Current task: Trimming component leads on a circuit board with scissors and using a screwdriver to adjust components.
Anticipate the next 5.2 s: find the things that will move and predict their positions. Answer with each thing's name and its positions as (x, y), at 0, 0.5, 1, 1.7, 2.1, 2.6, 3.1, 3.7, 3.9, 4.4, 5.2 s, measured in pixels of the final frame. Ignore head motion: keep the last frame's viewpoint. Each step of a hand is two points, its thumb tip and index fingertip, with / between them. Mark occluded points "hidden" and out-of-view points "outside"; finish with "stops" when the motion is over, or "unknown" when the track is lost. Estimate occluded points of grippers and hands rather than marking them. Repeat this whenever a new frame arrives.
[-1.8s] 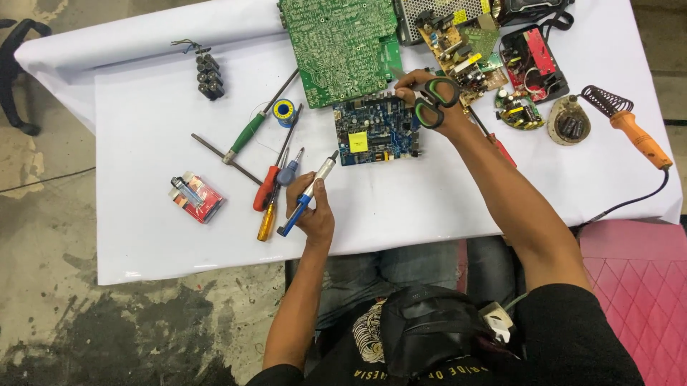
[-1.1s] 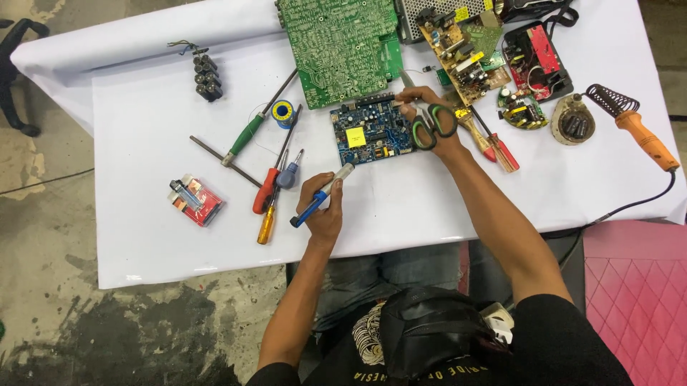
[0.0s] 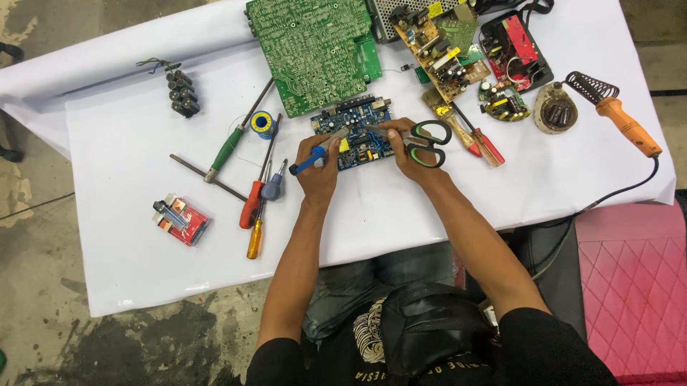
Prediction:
green and black scissors: (408, 137) (403, 139) (413, 135) (400, 143) (391, 142) (378, 135) (379, 141) (393, 137) (400, 132) (409, 130) (419, 164)
blue and silver desoldering pump: (320, 151) (329, 151) (330, 152) (323, 154) (322, 155) (315, 146) (318, 146) (319, 147) (319, 147) (319, 147) (331, 173)
left hand: (338, 138)/(327, 136) (349, 142)/(337, 138) (346, 142)/(336, 138) (338, 139)/(330, 140) (338, 140)/(328, 139) (332, 136)/(322, 132) (330, 134)/(321, 128) (330, 135)/(322, 129) (334, 137)/(325, 131) (334, 136)/(325, 131) (343, 161)/(337, 156)
right hand: (391, 129)/(380, 124) (384, 132)/(379, 120) (395, 127)/(387, 122) (383, 134)/(376, 132) (372, 130)/(364, 125) (355, 125)/(359, 118) (363, 134)/(354, 120) (379, 125)/(369, 113) (387, 121)/(376, 112) (396, 121)/(387, 116) (399, 151)/(392, 146)

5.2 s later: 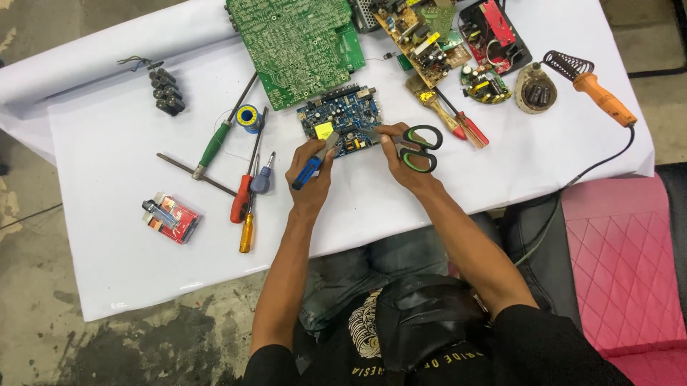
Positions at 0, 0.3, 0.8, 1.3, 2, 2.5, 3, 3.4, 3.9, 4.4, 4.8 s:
green and black scissors: (401, 143) (445, 145) (483, 133) (492, 131) (480, 114) stops
blue and silver desoldering pump: (318, 161) (311, 184) (284, 205) (286, 204) (289, 183) (290, 171) stops
left hand: (329, 149)/(323, 143) (327, 169)/(320, 163) (294, 192)/(290, 190) (295, 195)/(290, 188) (283, 186)/(290, 168) (275, 183)/(273, 170) (260, 201)/(239, 192) (262, 196)/(244, 187) (259, 198)/(240, 192) (275, 182)/(253, 176) (271, 183)/(250, 179)
right hand: (384, 136)/(376, 131) (419, 134)/(418, 125) (476, 119)/(468, 116) (493, 109)/(470, 117) (469, 126)/(467, 116) (464, 135)/(467, 115) (466, 138)/(468, 124) (460, 143)/(468, 127) (462, 142)/(470, 131) (471, 141)/(478, 129) (464, 143)/(472, 129)

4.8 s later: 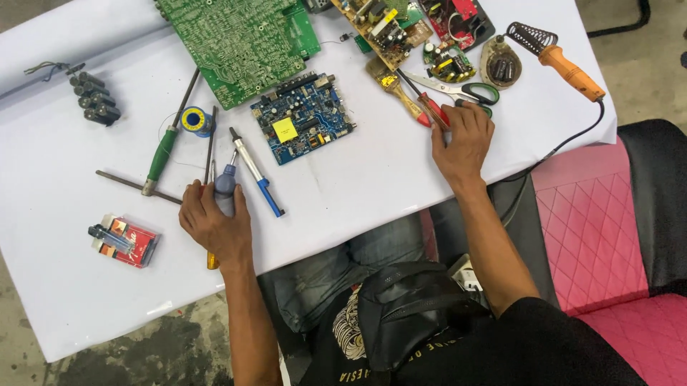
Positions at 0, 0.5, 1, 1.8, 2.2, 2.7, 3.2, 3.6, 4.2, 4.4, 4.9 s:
stubby blue-grey screwdriver: (227, 178) (227, 182) (216, 186) (192, 204) (220, 170) (245, 135) (254, 140) (256, 136) (286, 120) (282, 122) (244, 126)
translucent red screwdriver: (426, 102) (426, 102) (426, 102) (455, 81) (437, 56) (449, 65) (419, 107) (367, 136) (368, 131) (368, 134) (322, 217)
left hand: (237, 187)/(213, 185) (237, 189)/(212, 187) (229, 190)/(198, 188) (204, 201)/(170, 199) (235, 166)/(198, 159) (261, 136)/(226, 120) (267, 140)/(240, 123) (269, 139)/(242, 123) (299, 123)/(276, 104) (294, 127)/(273, 107) (261, 128)/(234, 110)
right hand: (436, 124)/(443, 109) (452, 119)/(458, 108) (434, 128)/(441, 110) (487, 81)/(486, 66) (418, 55)/(424, 36) (415, 64)/(411, 61) (377, 91)/(366, 88) (329, 122)/(323, 111) (332, 120)/(326, 116) (331, 120)/(323, 115) (289, 205)/(281, 196)

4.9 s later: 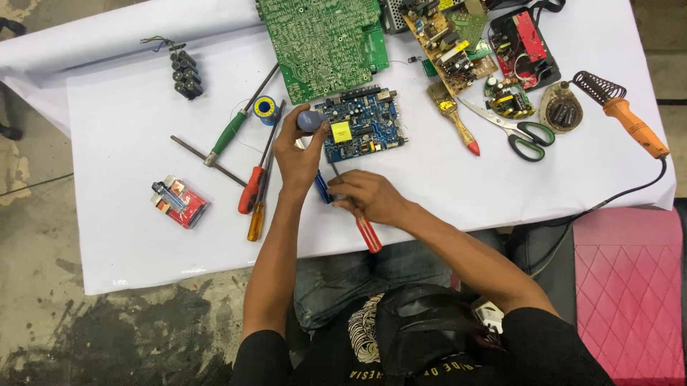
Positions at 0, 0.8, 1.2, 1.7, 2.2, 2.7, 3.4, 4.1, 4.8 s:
blue and silver desoldering pump: (317, 175) (287, 156) stops
stubby blue-grey screwdriver: (310, 121) (328, 126) (340, 133) (320, 127) (311, 126) (339, 123) (345, 127) (349, 129) (351, 131)
translucent red screwdriver: (361, 219) (405, 207) (420, 132) (436, 127) (436, 121) (430, 117) (431, 118) (433, 119) (420, 134)
left hand: (325, 125)/(306, 104) (343, 130)/(326, 108) (350, 134)/(335, 116) (334, 128)/(315, 113) (322, 123)/(303, 110) (350, 126)/(335, 109) (358, 130)/(345, 111) (358, 131)/(350, 112) (361, 135)/(353, 116)
right hand: (333, 201)/(328, 190) (376, 187)/(366, 171) (391, 110)/(383, 98) (398, 112)/(392, 106) (398, 111)/(390, 108) (396, 109)/(389, 108) (398, 110)/(390, 111) (396, 116)/(392, 117) (387, 122)/(382, 123)

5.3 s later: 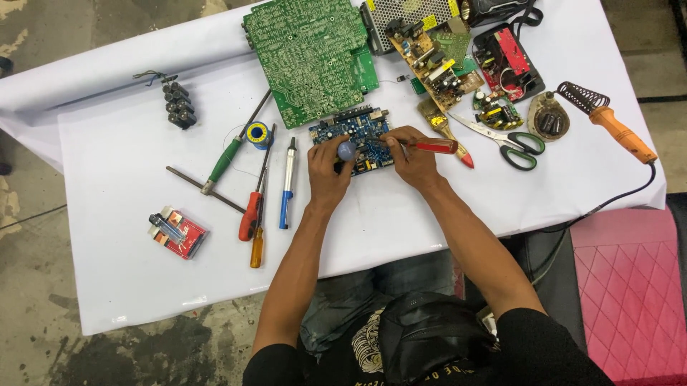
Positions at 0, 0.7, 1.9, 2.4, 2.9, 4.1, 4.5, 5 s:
stubby blue-grey screwdriver: (347, 151) (326, 143) (324, 143) stops
translucent red screwdriver: (422, 144) (389, 126) (385, 148) (385, 146) (382, 146) (394, 139) (390, 142) (383, 146)
left hand: (357, 154)/(348, 137) (336, 144)/(320, 130) (334, 142)/(320, 128) (329, 143)/(315, 132) (331, 142)/(319, 139) stops
right hand: (388, 137)/(383, 139) (358, 123)/(356, 124) (355, 136)/(348, 132) (355, 139)/(349, 136) (352, 141)/(346, 140) (363, 133)/(355, 132) (359, 135)/(353, 134) (356, 136)/(350, 135)

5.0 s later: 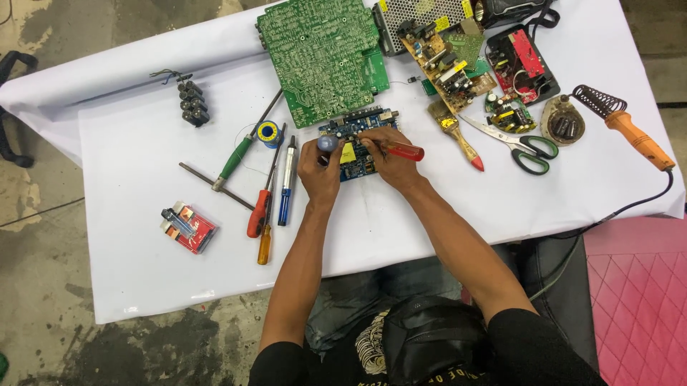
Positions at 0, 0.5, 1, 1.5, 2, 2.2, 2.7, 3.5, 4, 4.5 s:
translucent red screwdriver: (392, 148) (390, 149) (399, 138) (401, 139) (414, 141) (411, 136) (418, 131) (418, 129) (406, 146) (400, 141)
right hand: (365, 138)/(359, 136) (363, 137)/(357, 135) (371, 131)/(365, 129) (372, 130)/(369, 128) (383, 127)/(379, 125) (382, 126)/(378, 127) (387, 127)/(383, 131) (388, 129)/(384, 135) (371, 136)/(368, 133) (370, 133)/(365, 131)

